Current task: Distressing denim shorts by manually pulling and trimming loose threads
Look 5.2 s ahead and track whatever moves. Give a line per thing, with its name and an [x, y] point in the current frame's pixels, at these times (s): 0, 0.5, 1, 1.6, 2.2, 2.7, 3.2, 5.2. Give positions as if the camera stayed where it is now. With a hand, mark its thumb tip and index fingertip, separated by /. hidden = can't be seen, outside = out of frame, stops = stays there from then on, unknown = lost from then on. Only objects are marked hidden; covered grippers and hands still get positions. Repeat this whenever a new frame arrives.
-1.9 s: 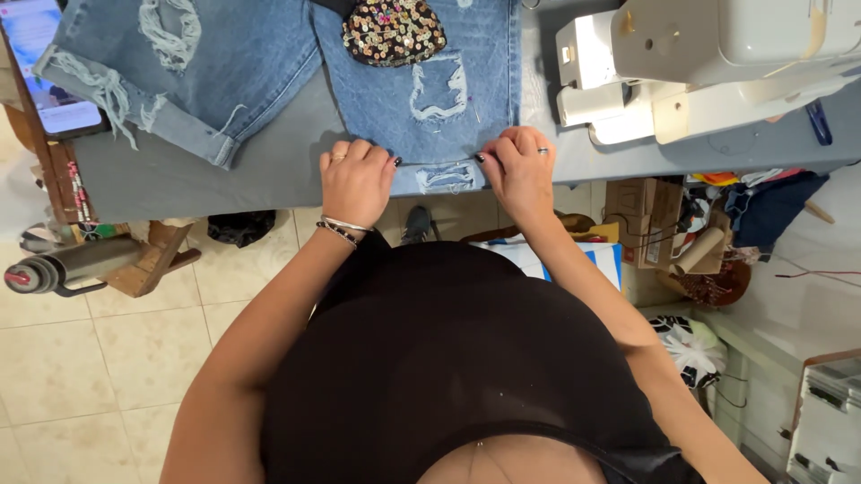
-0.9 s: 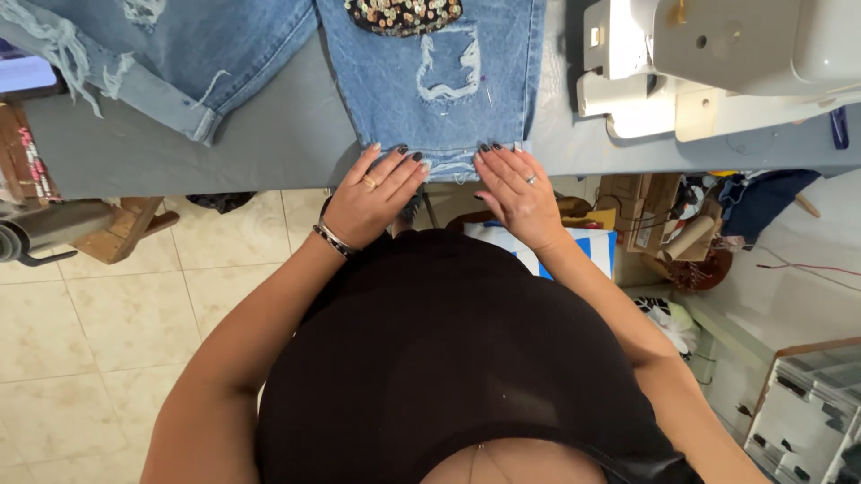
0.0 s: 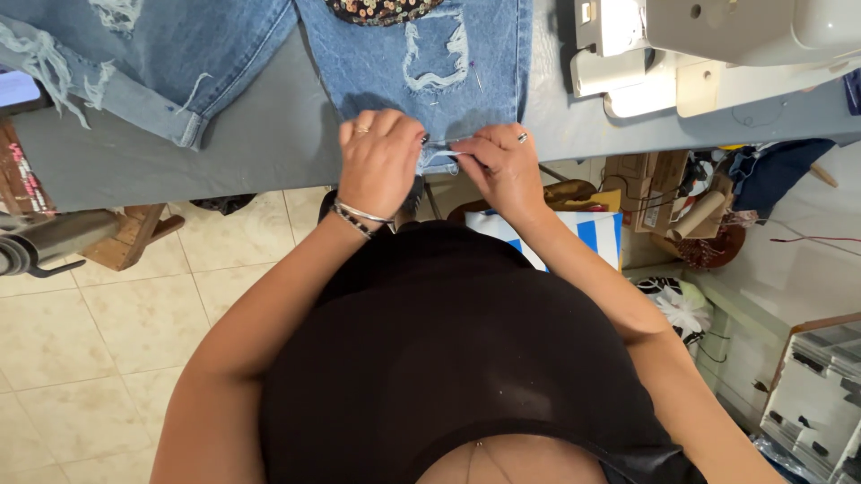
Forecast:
ripped blue denim shorts: [343, 54] [338, 56] [341, 52] [340, 42] outside outside outside [312, 15]
left hand: [421, 138]/[416, 141] [425, 179]/[422, 152] [444, 171]/[441, 156] [443, 164]/[428, 162] [439, 158]/[439, 160] [430, 170]/[427, 175] [430, 169]/[433, 174] [349, 186]/[354, 179]
right hand: [456, 155]/[456, 150] [431, 157]/[431, 152] [565, 123]/[559, 114] [496, 161]/[485, 147] [479, 138]/[470, 118] outside outside unknown

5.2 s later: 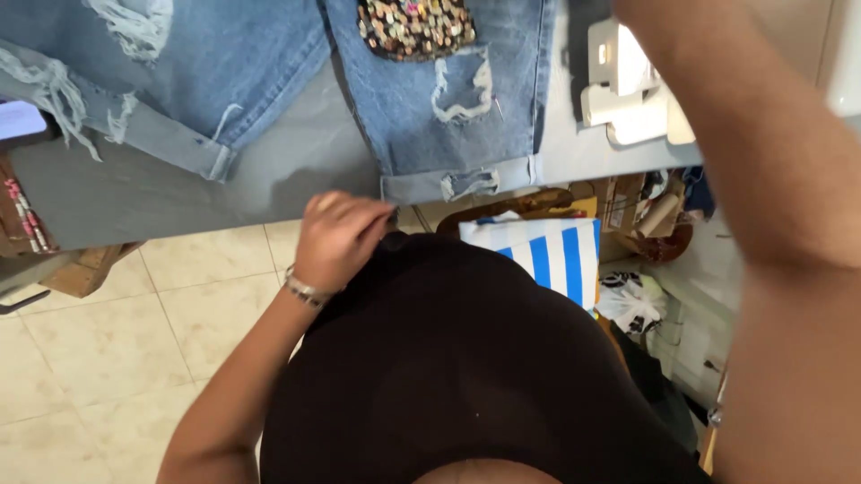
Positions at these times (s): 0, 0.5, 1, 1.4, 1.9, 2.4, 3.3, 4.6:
ripped blue denim shorts: [352, 54] [373, 68] [387, 76] [387, 80] [394, 84] [397, 85] [390, 90] outside
metal scissors: hidden [638, 235] [529, 241] [517, 228] [504, 219] [528, 177] [510, 195] [213, 175]
left hand: [385, 216]/[392, 210] [475, 179]/[480, 193] [495, 185]/[485, 190] [497, 187]/[489, 194] [504, 191]/[499, 192] [458, 215]/[455, 214] [442, 244]/[442, 234] [40, 108]/[38, 92]

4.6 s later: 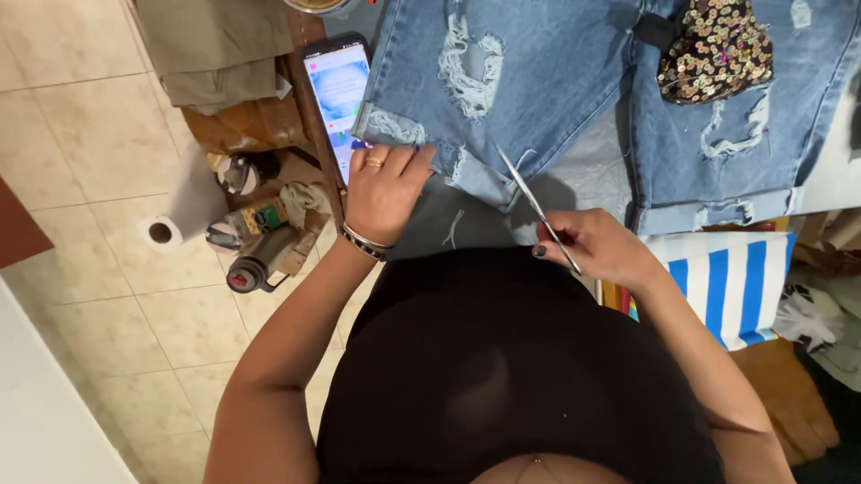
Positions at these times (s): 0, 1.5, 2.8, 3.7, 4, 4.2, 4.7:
ripped blue denim shorts: [605, 60] [580, 26] outside outside outside outside outside
metal scissors: [541, 215] [495, 148] [520, 103] [538, 91] [508, 86] [502, 93] [521, 60]
left hand: [431, 165]/[428, 152] [407, 144]/[402, 119] [431, 173]/[434, 181] [422, 145]/[432, 154] [428, 153]/[434, 157] [419, 154]/[428, 156] [419, 141]/[418, 167]
right hand: [535, 245]/[551, 247] [513, 171]/[553, 179] [549, 113]/[571, 100] [570, 104]/[585, 81] [534, 93]/[556, 56] [532, 105]/[552, 67] [554, 38]/[569, 24]

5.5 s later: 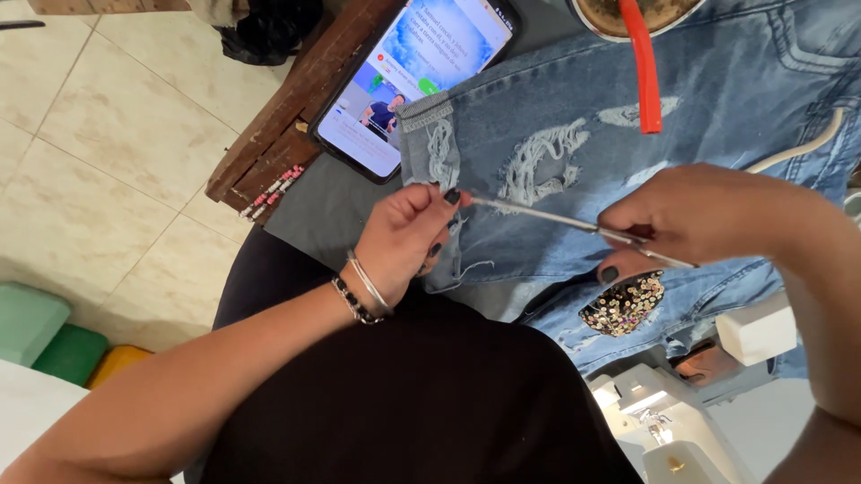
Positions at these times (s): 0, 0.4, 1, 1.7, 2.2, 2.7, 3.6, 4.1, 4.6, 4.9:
ripped blue denim shorts: [666, 155] [618, 141] [616, 107] [621, 110] [643, 158] [651, 164] [653, 175] [644, 158] [646, 174] [649, 171]
metal scissors: [589, 227] [567, 207] [527, 204] [517, 210] [552, 243] [535, 226] [572, 259] [529, 225] [524, 261] [565, 255]
short denim thread tuft: hidden hidden hidden hidden [377, 221] [374, 214] [367, 201] stops
left hand: [453, 200]/[448, 222] [447, 206]/[459, 224] [452, 211]/[476, 215] [451, 217]/[474, 221] [385, 237]/[381, 207] [408, 233]/[406, 222] [420, 225]/[419, 231] [416, 241]/[419, 238] [424, 206]/[411, 239] [416, 210]/[435, 223]
right hand: [609, 270]/[647, 263] [602, 245]/[650, 227] [573, 223]/[601, 206] [553, 223]/[580, 203] [590, 266]/[603, 254] [552, 273]/[596, 253] [610, 290]/[632, 286] [543, 272]/[591, 249] [544, 300]/[589, 276] [598, 285]/[618, 285]

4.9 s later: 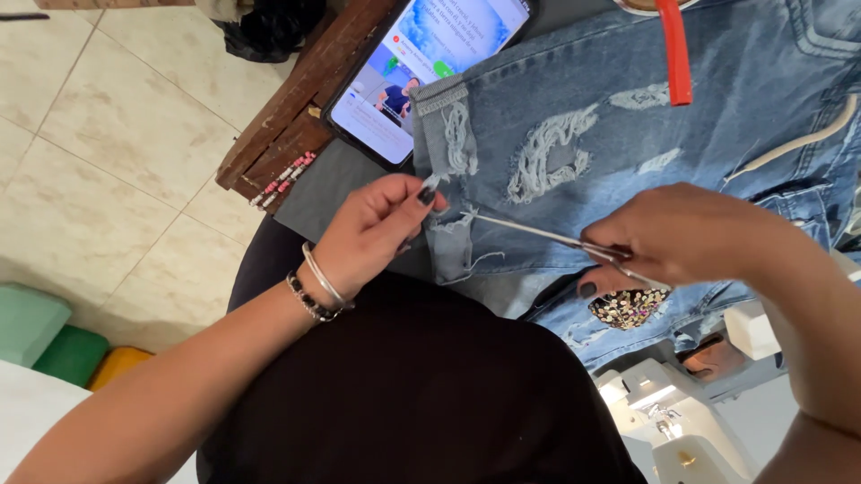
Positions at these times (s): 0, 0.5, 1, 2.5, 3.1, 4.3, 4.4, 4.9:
ripped blue denim shorts: [662, 155] [652, 137] [654, 143] [645, 275] [609, 297] [588, 302] [585, 301] [580, 299]
metal scissors: [576, 243] [512, 216] [488, 213] [538, 269] [493, 277] [427, 309] stops
left hand: [427, 197]/[445, 211] [437, 209]/[456, 218] [441, 215]/[459, 222] [398, 225]/[408, 227] [407, 242]/[411, 248] [438, 191]/[455, 190] [448, 183]/[441, 185] [396, 176]/[439, 173]
right hand: [610, 273]/[630, 273] [528, 256]/[580, 229] [526, 234]/[556, 219] [484, 270]/[490, 243] [453, 285]/[460, 265] [460, 261]/[476, 251] [456, 257]/[468, 249] [432, 251]/[454, 240]

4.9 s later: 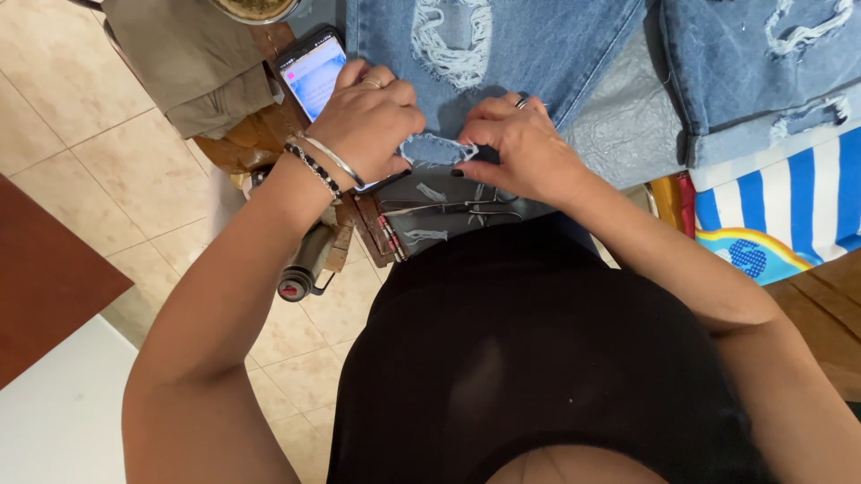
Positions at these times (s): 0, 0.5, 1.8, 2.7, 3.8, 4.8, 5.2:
ripped blue denim shorts: [589, 47] [591, 46] [608, 45] [631, 62] [637, 61] [631, 56] [633, 65]
left hand: [397, 168]/[407, 137] [391, 166]/[412, 125] [395, 109]/[408, 103] [467, 169]/[471, 157] [464, 166]/[466, 155] [455, 190]/[476, 177] [472, 171]/[476, 167]
right hand: [462, 173]/[464, 151] [460, 172]/[457, 123] [505, 169]/[494, 151] [533, 177]/[529, 146] [487, 180]/[493, 167] [527, 185]/[530, 175] [510, 183]/[512, 181]

